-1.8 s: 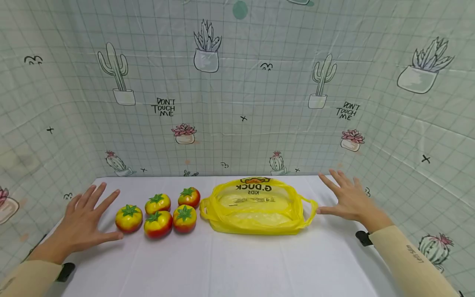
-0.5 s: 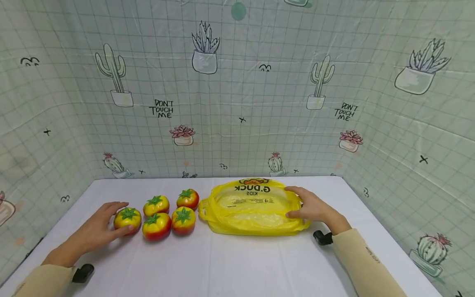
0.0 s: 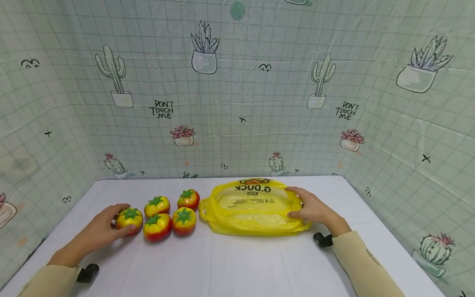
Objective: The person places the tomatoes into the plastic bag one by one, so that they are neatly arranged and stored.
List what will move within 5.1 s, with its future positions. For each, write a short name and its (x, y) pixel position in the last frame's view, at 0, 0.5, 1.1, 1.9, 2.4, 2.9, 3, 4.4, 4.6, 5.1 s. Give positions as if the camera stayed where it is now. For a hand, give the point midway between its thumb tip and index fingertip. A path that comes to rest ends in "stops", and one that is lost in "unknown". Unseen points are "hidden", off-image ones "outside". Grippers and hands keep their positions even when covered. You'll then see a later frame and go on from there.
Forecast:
yellow-red toy tomato: (130, 221) (127, 220) (132, 206) (168, 195) (193, 191) (214, 190) (217, 191) (270, 194) (272, 194) (274, 196)
left hand: (138, 216) (135, 214) (139, 200) (174, 192) (199, 190) (219, 188) (222, 188) (276, 192) stops

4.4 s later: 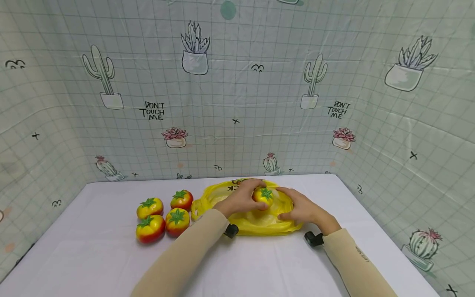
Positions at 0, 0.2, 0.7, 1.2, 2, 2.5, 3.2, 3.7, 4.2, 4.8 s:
left hand: (269, 196) (270, 196) (271, 196) (270, 197) (267, 195) (260, 202) (230, 214) (208, 217) (189, 216) (170, 220)

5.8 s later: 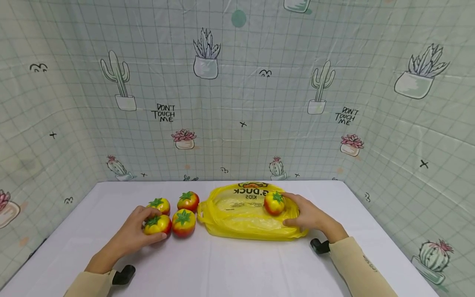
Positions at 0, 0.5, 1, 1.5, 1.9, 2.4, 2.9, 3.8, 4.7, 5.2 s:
yellow-red toy tomato: (157, 227) (157, 227) (158, 225) (159, 224) (162, 223) (175, 225) (191, 225) (229, 212) (246, 194) (252, 193)
left hand: (168, 223) (168, 223) (168, 221) (169, 219) (174, 219) (185, 223) (203, 224) (237, 210) (252, 194) (258, 194)

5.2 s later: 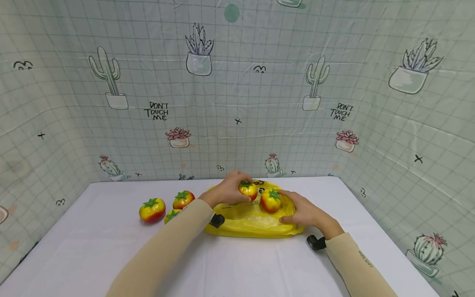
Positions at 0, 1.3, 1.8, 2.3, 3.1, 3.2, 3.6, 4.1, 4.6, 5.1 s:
left hand: (254, 192) (257, 198) (255, 196) (253, 195) (236, 202) (233, 203) (222, 209) (194, 202) (177, 199) (166, 199)

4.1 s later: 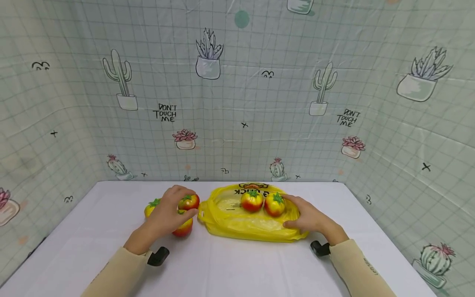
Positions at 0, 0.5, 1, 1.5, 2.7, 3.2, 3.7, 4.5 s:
yellow-red toy tomato: (154, 210) (154, 210) (154, 210) (159, 209) (159, 210) (159, 210) (159, 208) (163, 200)
left hand: (200, 203) (183, 199) (171, 199) (166, 200) (167, 204) (167, 204) (167, 203) (170, 195)

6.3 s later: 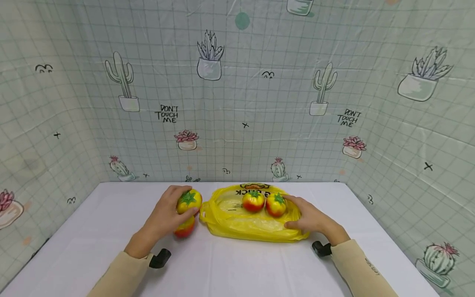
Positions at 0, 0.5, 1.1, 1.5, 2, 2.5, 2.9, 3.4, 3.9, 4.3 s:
yellow-red toy tomato: (189, 202) (209, 204) (224, 204) (229, 200) stops
left hand: (197, 198) (216, 200) (230, 200) (235, 196) (238, 195) (239, 196) (239, 195) (238, 195) (239, 197) (234, 205)

